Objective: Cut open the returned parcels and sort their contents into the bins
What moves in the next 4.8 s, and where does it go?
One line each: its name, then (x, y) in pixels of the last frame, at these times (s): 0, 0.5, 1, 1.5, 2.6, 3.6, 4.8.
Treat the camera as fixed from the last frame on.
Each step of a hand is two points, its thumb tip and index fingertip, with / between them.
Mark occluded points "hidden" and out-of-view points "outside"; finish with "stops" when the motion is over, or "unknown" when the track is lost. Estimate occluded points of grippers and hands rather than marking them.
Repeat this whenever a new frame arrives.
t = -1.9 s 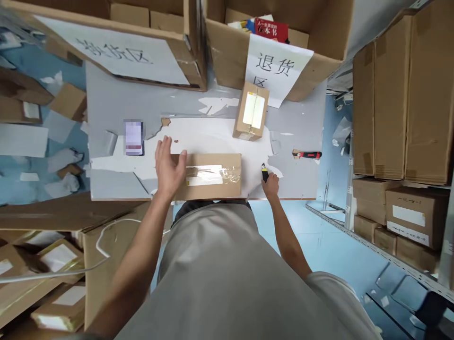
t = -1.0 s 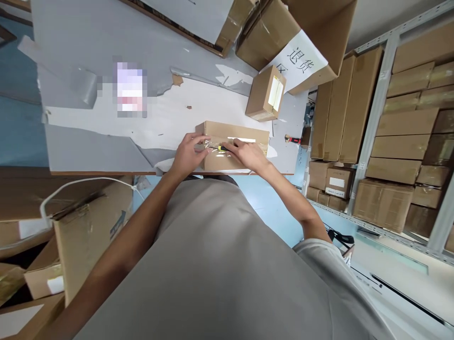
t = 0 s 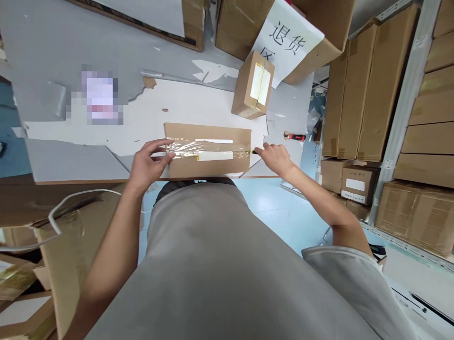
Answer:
long taped cardboard box: (208, 151) (194, 150) (197, 145) (215, 149) (211, 148) (212, 147) (214, 140)
yellow and black utility knife: (257, 152) (257, 152) (247, 150) (243, 148) (196, 162) (259, 161) (247, 144)
left hand: (177, 153)/(172, 143) (164, 148)/(149, 142) (151, 144)/(140, 140) unknown
right hand: (262, 153)/(255, 153) (256, 150)/(249, 150) (247, 149)/(240, 145) (248, 155)/(244, 140) (193, 169)/(199, 153) (257, 161)/(256, 158) (249, 155)/(245, 141)

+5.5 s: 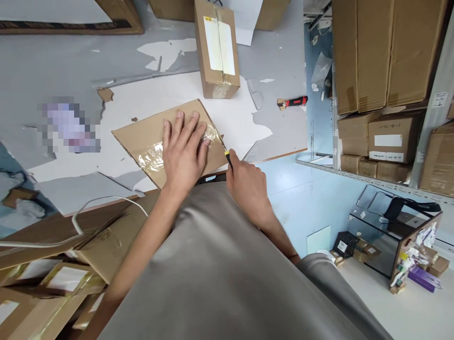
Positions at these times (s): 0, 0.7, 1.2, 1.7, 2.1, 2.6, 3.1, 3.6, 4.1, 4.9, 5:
long taped cardboard box: (168, 144) (168, 147) (155, 157) (135, 173) (188, 155) (182, 157) (183, 156) (187, 154) stops
yellow and black utility knife: (228, 157) (225, 146) (240, 136) (208, 143) (237, 137) (165, 169) (155, 168) (243, 140) (189, 155) (253, 143) (250, 143)
left hand: (224, 151)/(212, 124) (218, 146)/(210, 127) (181, 159)/(178, 138) (103, 205)/(59, 187) (149, 173)/(150, 158) (153, 173)/(156, 161) (153, 172)/(155, 159) (152, 170)/(151, 160) (154, 169)/(149, 160) stops
right hand: (232, 169)/(230, 148) (225, 158)/(228, 141) (238, 142)/(234, 147) (199, 136)/(208, 146) (237, 142)/(237, 142) (176, 173)/(166, 164) (167, 167)/(161, 163) (252, 143)/(249, 143) (203, 155)/(191, 153) (258, 144)/(249, 142) (256, 145)/(247, 143)

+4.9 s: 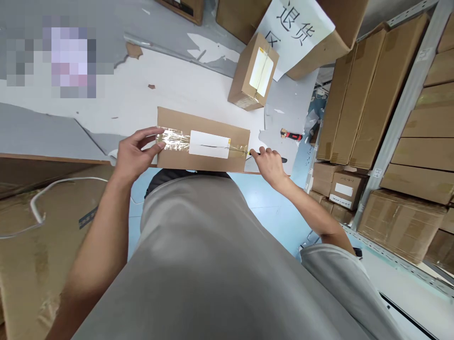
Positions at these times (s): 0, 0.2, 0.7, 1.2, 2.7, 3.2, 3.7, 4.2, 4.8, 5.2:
long taped cardboard box: (203, 141) (202, 142) (176, 145) (204, 148) (200, 148) (204, 145) (200, 151) (197, 149) (188, 138) (187, 137)
yellow and black utility knife: (260, 155) (256, 154) (238, 148) (247, 144) (172, 171) (170, 158) (171, 184) (247, 163) (241, 153) (239, 149)
left hand: (169, 142)/(162, 132) (171, 143)/(160, 133) (123, 136)/(110, 132) (177, 141)/(176, 135) (171, 132)/(171, 120) (174, 130)/(171, 117) (171, 127)/(170, 115) (155, 158)/(152, 132) (176, 128)/(152, 100) (175, 129)/(155, 107)
right hand: (265, 157)/(256, 153) (261, 157)/(252, 153) (236, 149)/(232, 148) (246, 148)/(250, 137) (175, 187)/(181, 166) (172, 173)/(176, 149) (176, 200)/(180, 178) (246, 165)/(245, 161) (241, 156)/(237, 148) (238, 155)/(238, 143)

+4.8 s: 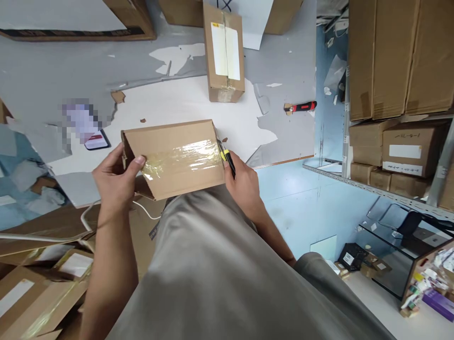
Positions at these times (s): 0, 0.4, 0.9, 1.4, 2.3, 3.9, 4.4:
long taped cardboard box: (173, 160) (172, 158) (173, 155) (181, 156) (186, 160) (180, 146) (176, 148)
yellow and black utility knife: (227, 158) (222, 154) (223, 157) (227, 163) (262, 143) (250, 161) (250, 161)
left hand: (151, 158)/(128, 137) (152, 159)/(135, 142) (154, 158)/(138, 141) (157, 158)/(144, 143) (154, 158)/(141, 145) (160, 166)/(135, 140) (181, 183)/(139, 152)
right hand: (226, 162)/(223, 153) (222, 162)/(222, 146) (223, 176)/(228, 156) (228, 182)/(233, 160) (259, 144)/(266, 136) (222, 135)/(223, 125) (211, 94)/(214, 107)

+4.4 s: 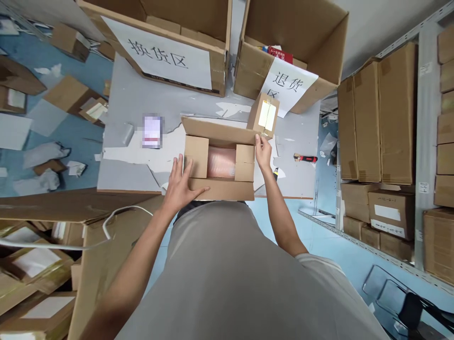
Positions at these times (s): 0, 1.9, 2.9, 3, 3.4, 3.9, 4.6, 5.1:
long taped cardboard box: (219, 161) (221, 163) (219, 164) (219, 164) (217, 172) (212, 169) stops
orange paperback book: (221, 162) hidden (222, 150) (219, 153) (176, 137) (211, 117) (244, 112) (239, 98)
right hand: (256, 134)/(251, 142) (238, 189)/(237, 154) (218, 163)/(218, 162) (217, 165)/(217, 167) (227, 164)/(239, 144) (240, 145)/(235, 138) unknown

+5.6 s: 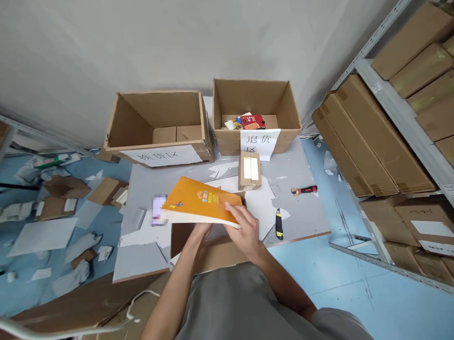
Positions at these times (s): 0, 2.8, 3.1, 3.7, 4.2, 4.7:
long taped cardboard box: (209, 241) outside outside outside hidden hidden
left hand: (217, 195)/(220, 188) outside outside (265, 300)/(266, 288) (241, 227)/(239, 221) (252, 213)/(250, 212)
right hand: (227, 216)/(221, 200) outside outside (284, 312)/(281, 310) (265, 210)/(264, 210) (248, 152)/(247, 149)

